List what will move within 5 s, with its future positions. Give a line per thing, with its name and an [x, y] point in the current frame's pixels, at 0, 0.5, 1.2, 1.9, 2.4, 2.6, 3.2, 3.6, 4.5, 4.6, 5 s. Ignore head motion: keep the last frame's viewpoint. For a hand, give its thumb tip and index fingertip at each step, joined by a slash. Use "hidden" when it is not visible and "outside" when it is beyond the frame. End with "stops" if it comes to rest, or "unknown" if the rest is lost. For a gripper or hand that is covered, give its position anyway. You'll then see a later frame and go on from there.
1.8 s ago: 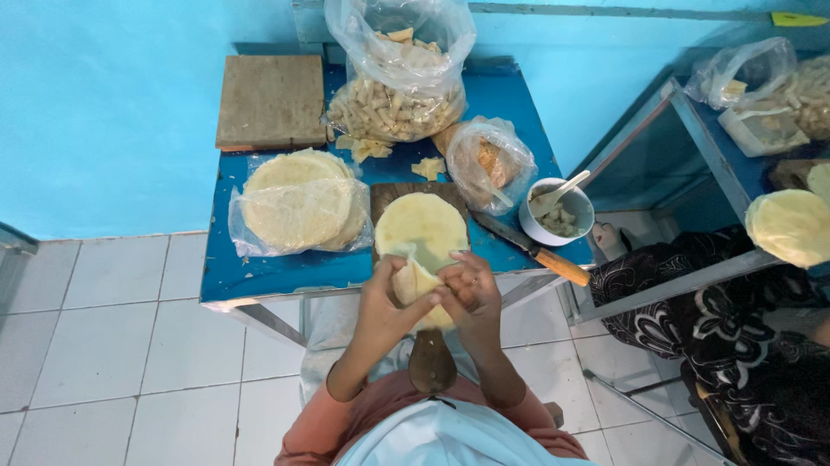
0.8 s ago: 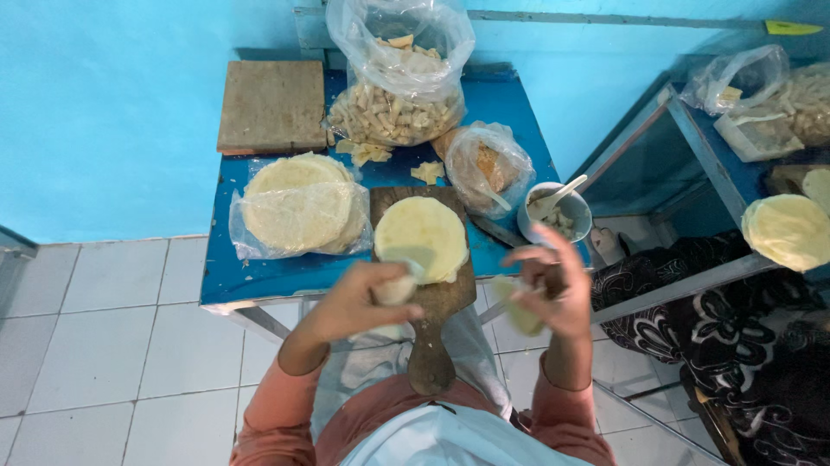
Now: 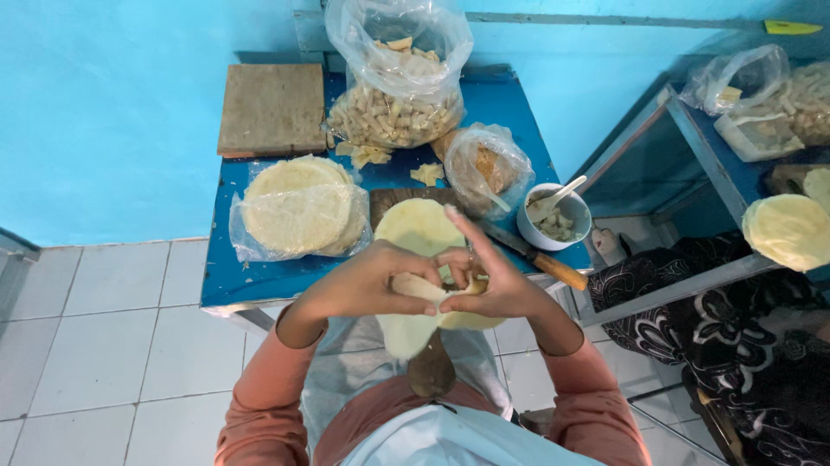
thin round pastry wrapper: [411, 315] [425, 274] [420, 237] stops
thin round pastry wrapper: hidden hidden hidden hidden hidden hidden hidden hidden [407, 302] [402, 300] [377, 290]
thin round pastry wrapper: [472, 308] [508, 288] [514, 258] [463, 312] [429, 282] [429, 283] [432, 291] [433, 295] [456, 301] [458, 300] [478, 284]
left hand: [429, 315]/[433, 293] [411, 253]/[408, 243] [383, 271]/[392, 265] [458, 295]/[458, 267] [445, 312]/[439, 303] [435, 311]/[433, 304] [434, 314]/[436, 310] [430, 310]/[425, 310] [388, 297]/[387, 284] [375, 286]/[373, 279] [323, 276]/[323, 264]
right hand: [444, 316]/[445, 215] [472, 252]/[483, 180] [453, 268]/[443, 229] [492, 297]/[520, 225] [441, 316]/[469, 284] [439, 322]/[469, 284] [448, 319]/[474, 275] [449, 316]/[468, 282] [476, 297]/[509, 259] [483, 295]/[516, 258] [528, 289]/[556, 253]

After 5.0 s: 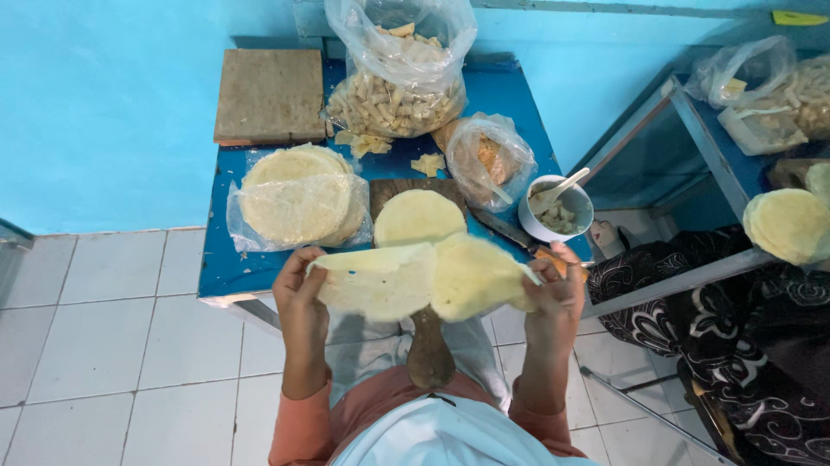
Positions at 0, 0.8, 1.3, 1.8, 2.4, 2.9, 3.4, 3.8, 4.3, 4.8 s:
thin round pastry wrapper: [376, 281] [428, 338] [433, 218] [418, 232] stops
thin round pastry wrapper: [477, 276] [474, 314] [491, 219] [486, 233] [456, 271] [429, 298] [431, 304] stops
left hand: [322, 266]/[321, 254] [449, 329]/[446, 322] [405, 209]/[408, 200] [393, 270]/[397, 263] [467, 318]/[452, 300] [428, 289]/[421, 283] [435, 301]/[428, 296] [425, 298]/[425, 297] [418, 305]/[416, 296] [411, 296]/[400, 301]
right hand: [527, 281]/[556, 245] [455, 336]/[472, 280] [481, 202]/[501, 157] [457, 259]/[442, 228] [474, 276]/[498, 224] [454, 294]/[469, 244] [444, 295]/[474, 252] [436, 304]/[463, 256] [457, 291]/[475, 253] [466, 289]/[486, 259]

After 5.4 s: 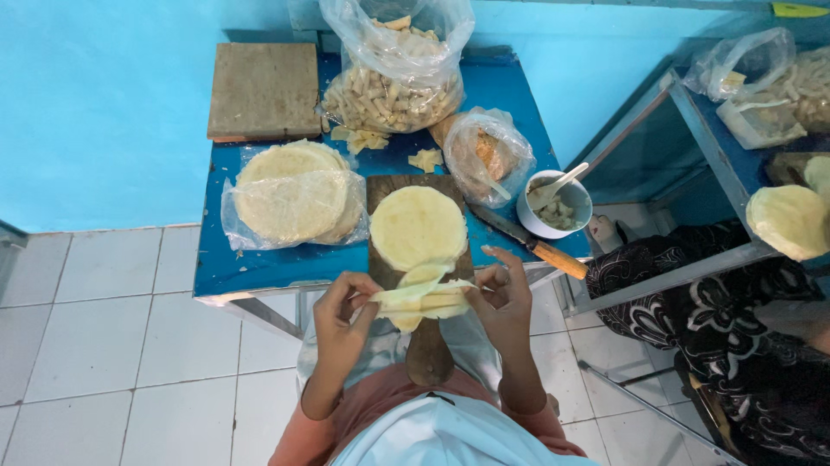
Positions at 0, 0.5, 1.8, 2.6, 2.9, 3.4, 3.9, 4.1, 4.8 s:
thin round pastry wrapper: [436, 299] [425, 315] [431, 326] [520, 253] [514, 272] [443, 269] [421, 232] [421, 229] [414, 218]
thin torn pastry wrapper: [399, 306] [411, 314] [411, 308] [330, 238] [321, 207] [316, 213] [316, 213] [316, 213] [323, 211]
left hand: [377, 301]/[377, 287] [414, 299]/[407, 294] [425, 307]/[415, 288] [297, 200]/[298, 205] [322, 193]/[275, 157] [421, 277]/[417, 269] [394, 211]/[390, 206] [393, 211]/[390, 198] [311, 203]/[303, 201]
right hand: [462, 289]/[485, 250] [441, 307]/[447, 264] [433, 306]/[445, 261] [562, 253]/[598, 238] [526, 262]/[549, 231] [475, 267]/[476, 234] [441, 203]/[445, 164] [445, 202]/[452, 163] [443, 237]/[443, 204]

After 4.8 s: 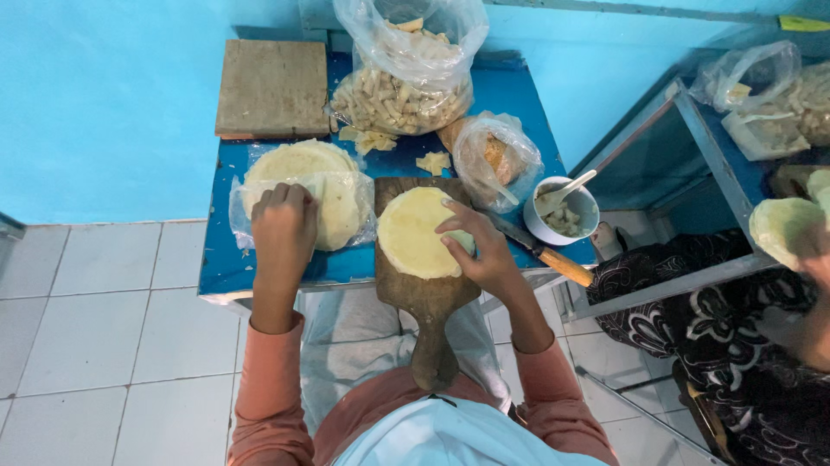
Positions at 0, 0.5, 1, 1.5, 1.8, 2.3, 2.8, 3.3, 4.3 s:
stack of round pastry wrappers: [424, 233] [424, 233] [424, 233] [424, 233] [427, 233] [426, 233] [436, 248] [443, 274] [424, 238]
thin torn pastry wrapper: [327, 211] [425, 281] [423, 230] [422, 233] hidden hidden hidden hidden hidden
left hand: [315, 202]/[307, 200] [415, 265]/[410, 254] [399, 248]/[404, 237] [396, 254]/[385, 243] [416, 226]/[389, 190] [416, 223]/[400, 196] [428, 252]/[418, 212] [420, 250]/[415, 238] [439, 281]/[426, 236]
right hand: [446, 240]/[448, 207] [429, 280]/[423, 212] [460, 244]/[446, 232] [473, 243]/[461, 221] [428, 215]/[428, 166] [420, 223]/[410, 154] [450, 250]/[424, 187] [466, 255]/[466, 189] [540, 276]/[528, 238]

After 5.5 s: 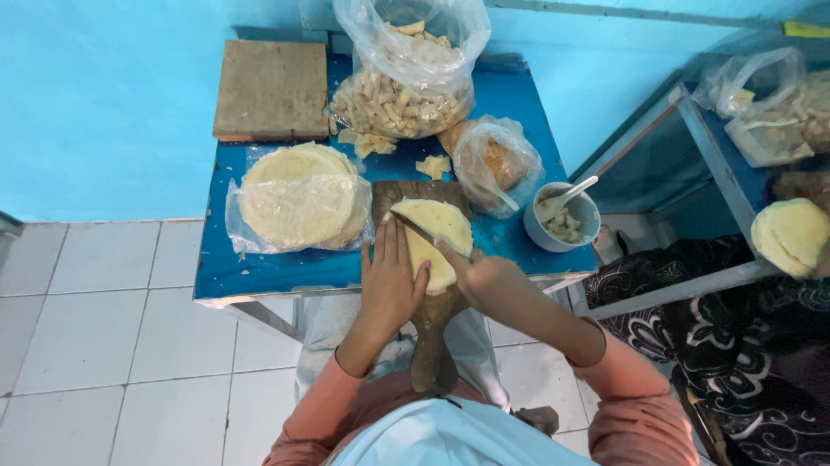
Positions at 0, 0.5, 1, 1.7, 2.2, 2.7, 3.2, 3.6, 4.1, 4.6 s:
knife with wooden handle: [444, 247] [434, 245] [448, 250] [454, 258] [447, 255] [460, 269] [451, 260] [461, 271] [466, 276] [467, 279]
left hand: [427, 263]/[396, 222] [422, 262]/[393, 222] [426, 261]/[397, 220] [427, 262]/[396, 220] [426, 262]/[396, 222] [425, 265]/[395, 224] [427, 266]/[397, 224] [427, 265]/[396, 223] [441, 282]/[449, 210] [439, 287]/[451, 211]
right hand: [462, 278]/[440, 239] [452, 276]/[434, 233] [460, 277]/[438, 238] [471, 288]/[447, 246] [473, 289]/[449, 247] [481, 303]/[458, 260] [482, 302]/[459, 262] [484, 312]/[466, 269] [494, 317]/[474, 276] [491, 321]/[472, 278]

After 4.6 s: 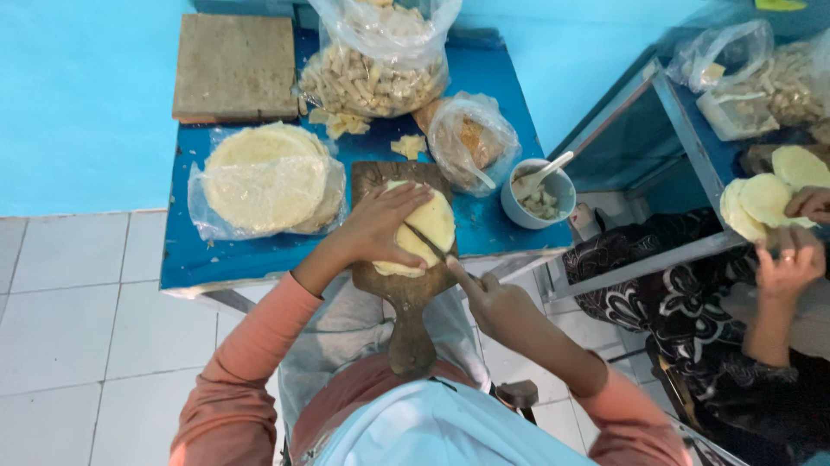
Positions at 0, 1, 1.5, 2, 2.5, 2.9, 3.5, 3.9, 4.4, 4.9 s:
knife with wooden handle: [449, 260] [460, 273] [469, 283] [475, 287] [478, 292] [513, 257] [477, 217] [494, 241] stops
left hand: [421, 268]/[430, 192] [420, 269]/[428, 193] [420, 268]/[429, 192] [420, 267]/[429, 191] [421, 266]/[430, 190] [409, 239]/[401, 172] [398, 230]/[362, 198] [401, 233]/[367, 195] [396, 221]/[384, 201] [388, 227]/[369, 190]
right hand: [473, 300]/[453, 259] [484, 313]/[465, 271] [494, 320]/[473, 279] [500, 329]/[479, 285] [500, 333]/[481, 287] [517, 280]/[528, 238] [465, 239]/[470, 202] [408, 219]/[373, 179] [407, 220]/[388, 190] [398, 213]/[371, 171]

